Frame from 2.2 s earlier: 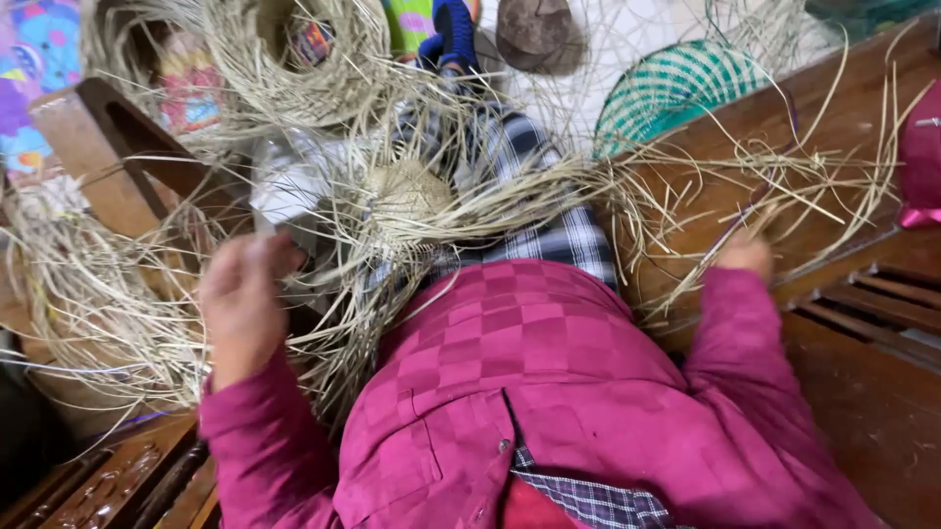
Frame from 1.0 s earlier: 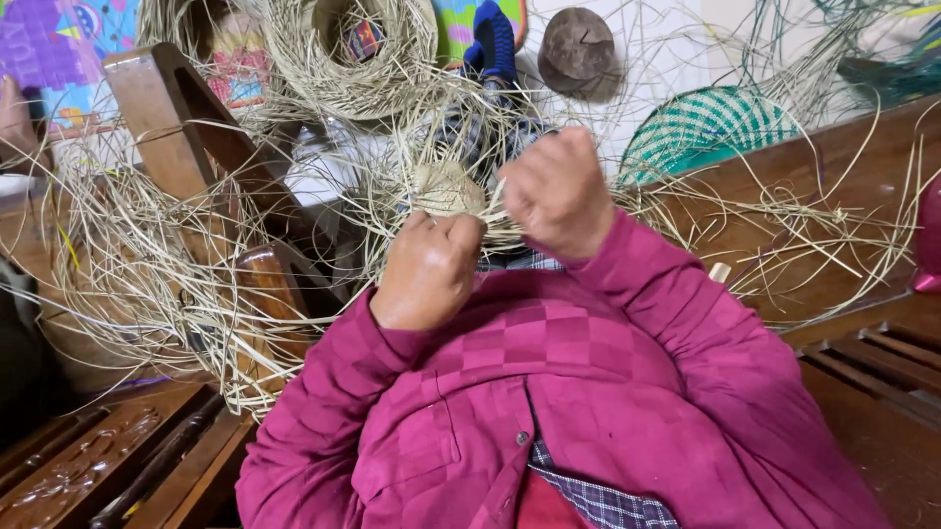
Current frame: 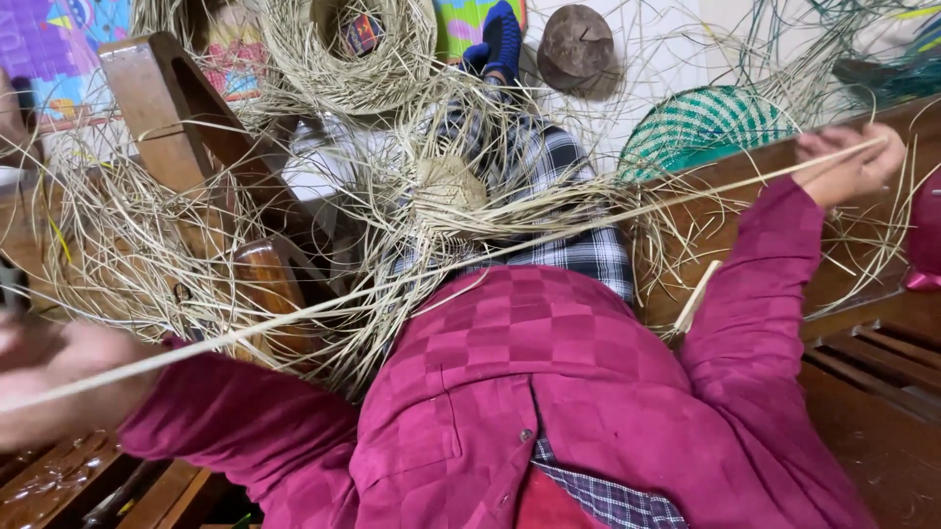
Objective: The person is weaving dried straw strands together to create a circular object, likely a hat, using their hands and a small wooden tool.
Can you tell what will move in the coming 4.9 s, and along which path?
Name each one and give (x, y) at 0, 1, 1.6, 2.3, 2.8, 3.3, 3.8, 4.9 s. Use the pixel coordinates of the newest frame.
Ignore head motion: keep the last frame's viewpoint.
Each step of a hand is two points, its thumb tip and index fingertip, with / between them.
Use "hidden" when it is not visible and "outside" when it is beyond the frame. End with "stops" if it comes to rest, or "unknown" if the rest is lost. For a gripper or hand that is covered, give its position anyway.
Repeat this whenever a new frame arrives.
long straw strand: (478, 260) (391, 301) (476, 151) (359, 216) (404, 190) (382, 204) (410, 182) (305, 273)
left hand: outside (463, 189)/(477, 217) (269, 242)/(290, 246) (235, 232)/(234, 201) (405, 199)/(396, 197) (364, 222)/(366, 226) (413, 185)/(407, 188) (393, 213)/(386, 203)
right hand: (886, 140)/(875, 122) (494, 107)/(485, 103) outside (460, 208)/(446, 205) (413, 187)/(438, 188) (528, 23)/(515, 40) (418, 175)/(422, 173) (425, 190)/(428, 186)

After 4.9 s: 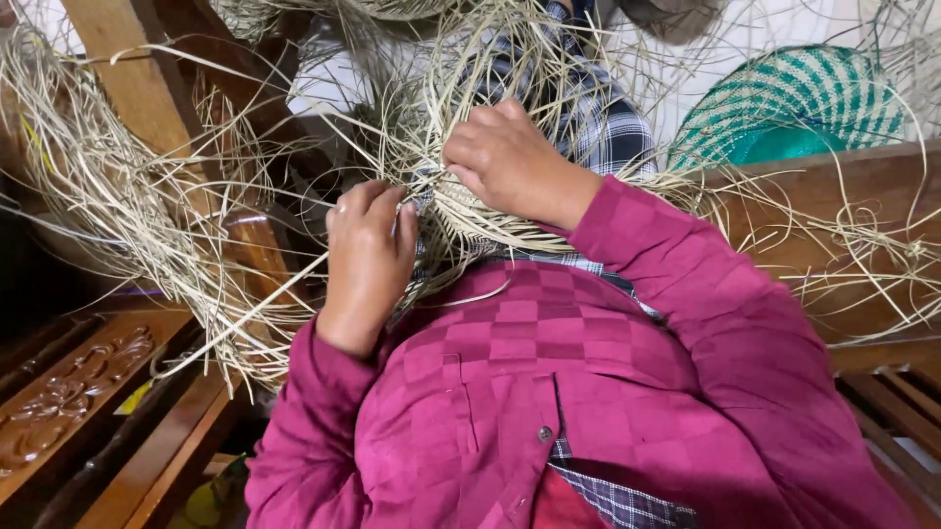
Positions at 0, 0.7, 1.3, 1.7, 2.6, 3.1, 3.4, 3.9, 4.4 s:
long straw strand: (301, 276) (324, 297) (323, 303) stops
left hand: (409, 210)/(403, 194) (427, 200)/(422, 208) (433, 202)/(433, 206) (434, 205)/(433, 212) (440, 205)/(442, 214) (443, 208)/(447, 209) stops
right hand: (451, 176)/(455, 171) (444, 178)/(458, 176) (441, 177)/(457, 178) (435, 192)/(446, 183) (421, 207)/(426, 203) (464, 236)/(472, 234) (459, 240)/(468, 239) (459, 215)/(471, 210) (461, 213)/(473, 208)

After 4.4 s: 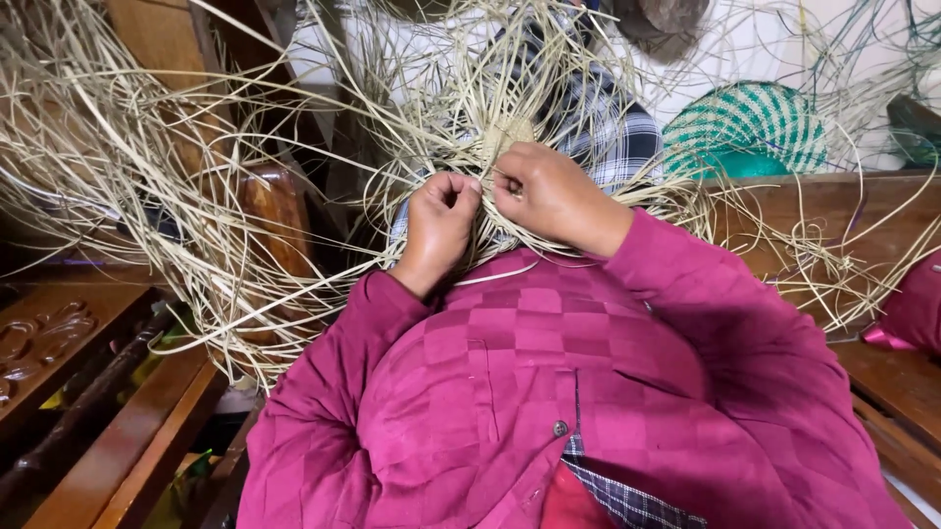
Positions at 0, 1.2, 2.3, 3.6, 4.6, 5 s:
partly woven straw hat: (503, 156) (504, 159) (503, 168) (506, 172) (509, 163) (502, 175)
long straw strand: (331, 279) (328, 286) (329, 282) (311, 286) hidden hidden
left hand: (476, 183)/(479, 185) (477, 192)/(469, 204) (467, 180)/(467, 190) (466, 179)/(464, 185) (207, 114)/(194, 100) (370, 277)/(378, 254)
right hand: (492, 192)/(504, 189) (481, 193)/(476, 181) (510, 181)/(504, 177) (655, 86)/(646, 81) (493, 206)/(489, 199) (508, 180)/(499, 167)

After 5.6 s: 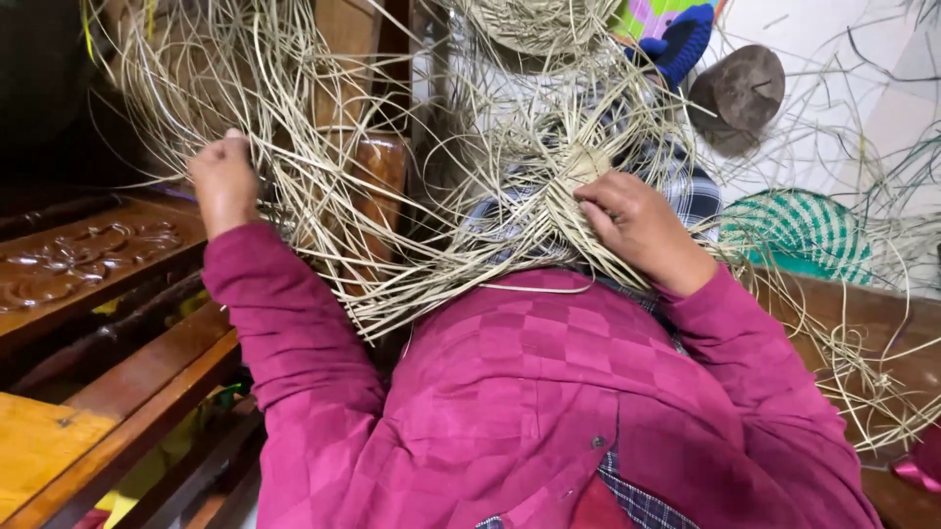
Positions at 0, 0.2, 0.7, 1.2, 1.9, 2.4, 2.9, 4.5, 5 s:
long straw strand: hidden hidden hidden (282, 122) (374, 129) (487, 314) (423, 280) (593, 174) (663, 202)
left hand: (244, 139)/(257, 145) (253, 142)/(258, 139) (205, 126)/(208, 120) (265, 113)/(273, 121) (413, 186)/(409, 186) (474, 234)/(476, 223) (332, 192)/(328, 198) (569, 162)/(541, 157) (534, 138)/(534, 143)
right hand: (581, 207)/(577, 196) (579, 211)/(572, 198) (571, 215)/(566, 201) (567, 216)/(563, 203) (576, 202)/(573, 188) (528, 227)/(509, 222) (919, 218)/(908, 211) unknown

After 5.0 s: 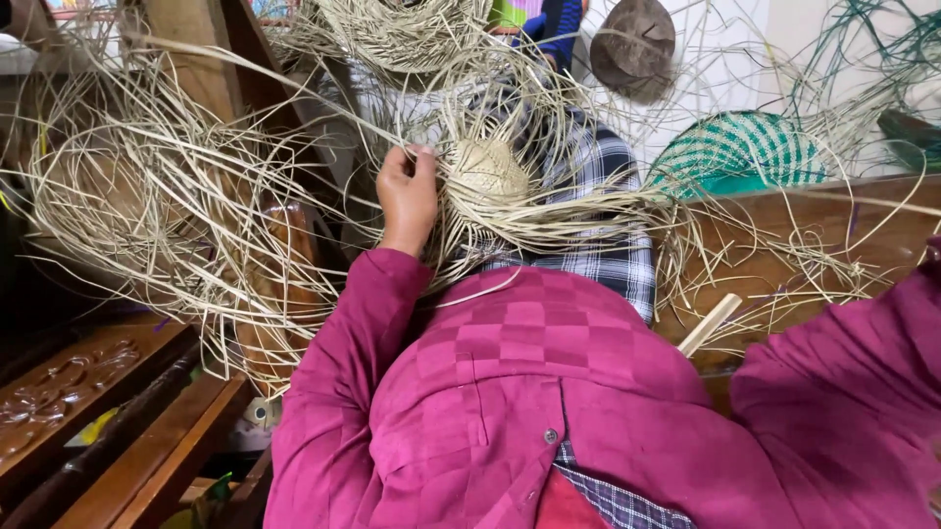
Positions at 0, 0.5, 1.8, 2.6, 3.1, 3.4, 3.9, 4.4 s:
flat wooden tool: (709, 325) (709, 325) (709, 319) (826, 244) (618, 169) (793, 154) (835, 134) (771, 110)
long straw strand: (566, 173) (546, 192) (508, 235) (508, 246) (504, 225) (570, 199) (391, 197) (781, 75)
left hand: (426, 153)/(428, 157) (488, 206)/(484, 177) (500, 242)/(505, 237) (499, 249)/(505, 247) (491, 227)/(499, 223) (462, 217)/(465, 215) (137, 160)/(144, 202) (537, 211)/(548, 159)

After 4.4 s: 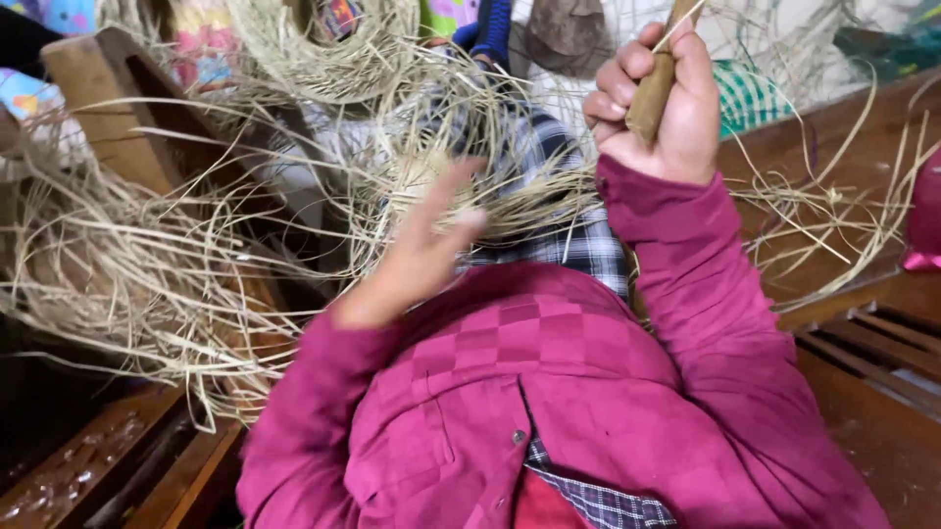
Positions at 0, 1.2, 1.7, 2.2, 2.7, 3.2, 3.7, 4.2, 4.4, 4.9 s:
flat wooden tool: (662, 71) (488, 182) (642, 42) (568, 127) (464, 180) (548, 93) (543, 80) (506, 124) (498, 121) (545, 112)
long straw strand: (669, 32) (479, 204) (562, 181) (508, 193) (464, 207) (497, 178) (470, 196) (466, 183) (478, 193) (495, 177)
left hand: (470, 217)/(471, 164) (494, 216)/(495, 219) (500, 257)/(495, 269) (484, 223)/(472, 229) (480, 217)/(475, 216) (461, 223)/(463, 230) (402, 250)/(409, 258) (453, 192)/(452, 192) (485, 207)/(471, 185) (470, 211)/(463, 204)
right hand: (677, 23)/(649, 38) (479, 193)/(497, 205) (630, 48)/(622, 91) (556, 126)/(548, 134) (452, 197)/(477, 204) (510, 105)/(510, 124) (523, 93)/(531, 126) (484, 141)/(488, 171) (484, 131)/(485, 175) (525, 120)/(514, 145)

